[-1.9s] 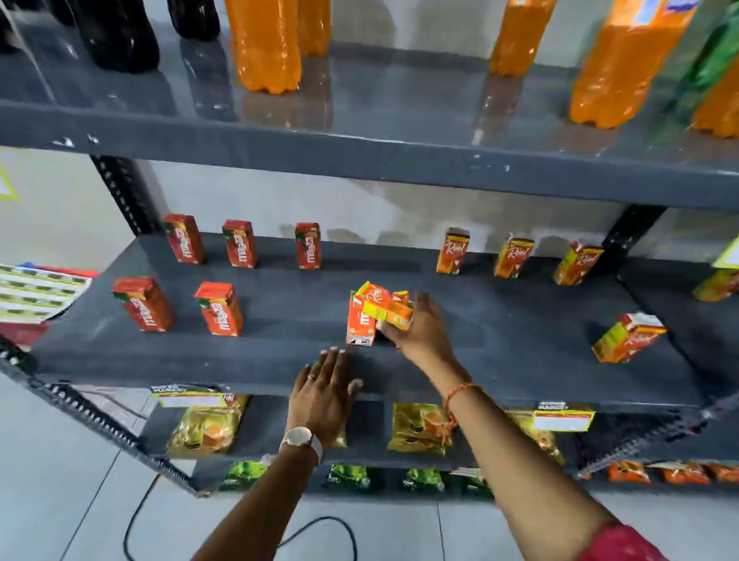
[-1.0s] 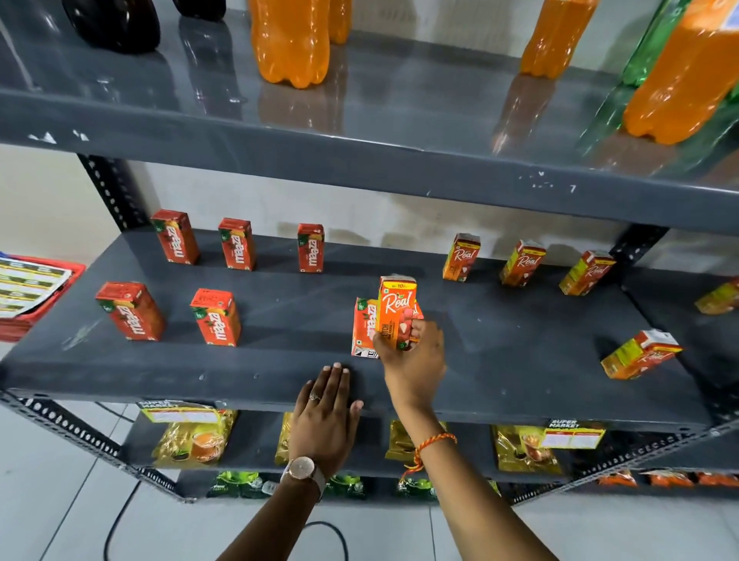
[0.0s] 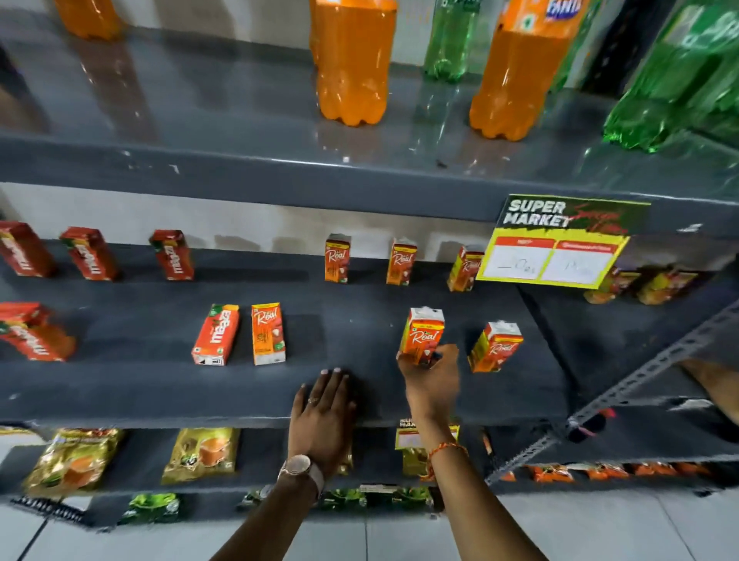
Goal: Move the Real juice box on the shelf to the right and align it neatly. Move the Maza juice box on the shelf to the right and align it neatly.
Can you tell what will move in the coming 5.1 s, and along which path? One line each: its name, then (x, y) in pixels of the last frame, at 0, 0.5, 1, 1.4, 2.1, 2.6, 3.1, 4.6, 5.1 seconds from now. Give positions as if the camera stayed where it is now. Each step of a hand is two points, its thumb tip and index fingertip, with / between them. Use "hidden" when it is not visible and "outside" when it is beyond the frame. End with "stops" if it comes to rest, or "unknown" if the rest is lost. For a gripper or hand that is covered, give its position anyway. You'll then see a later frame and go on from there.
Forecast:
red Maaza juice box: (216, 334) (216, 334) (216, 334) (216, 325) (201, 325) (133, 333) (132, 337) (119, 336) (119, 336)
orange Real juice box: (268, 333) (268, 333) (268, 333) (268, 333) (268, 333) (268, 333) (268, 333) (296, 321) (330, 338)
left hand: (348, 407)/(342, 389) (348, 395)/(342, 388) (207, 380)/(216, 385) (89, 383)/(110, 383) (81, 384)/(107, 386) (59, 397)/(90, 392) (60, 395)/(93, 394) (244, 398)/(242, 389) (241, 391)/(242, 386)
right hand: (400, 353)/(428, 357) (395, 361)/(422, 358) (285, 378)/(317, 371) (176, 338)/(213, 338) (155, 346)/(194, 342) (92, 358)/(115, 359) (85, 363)/(129, 341) (272, 350)/(302, 341) (308, 359)/(335, 358)

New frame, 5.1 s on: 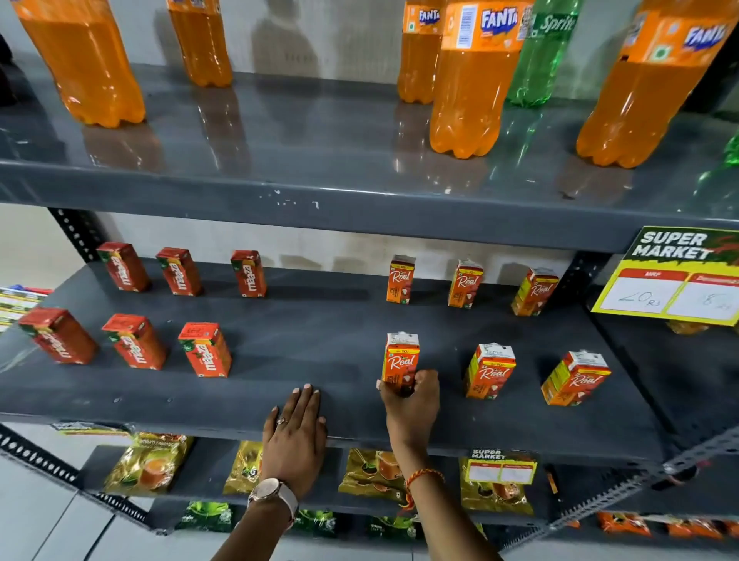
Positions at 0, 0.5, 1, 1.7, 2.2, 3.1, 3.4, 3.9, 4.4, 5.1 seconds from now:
orange Real juice box: (490, 371) (490, 371) (490, 371) (468, 369) (468, 370) (478, 373) (501, 374) stops
left hand: (318, 410)/(314, 404) (323, 418)/(316, 399) (488, 405)/(461, 359) (486, 393)/(473, 365) (387, 387)/(367, 347) (402, 396)/(374, 350) (263, 408)/(250, 383) (129, 371)/(121, 338) (139, 359)/(140, 340) (33, 369)/(13, 342)
right hand: (379, 380)/(407, 381) (375, 388)/(410, 371) (565, 403)/(586, 380) (567, 405)/(569, 387) (484, 401)/(494, 366) (490, 402)/(504, 382) (328, 424)/(339, 431) (195, 382)/(219, 344) (202, 367)/(215, 349) (102, 392)/(157, 355)

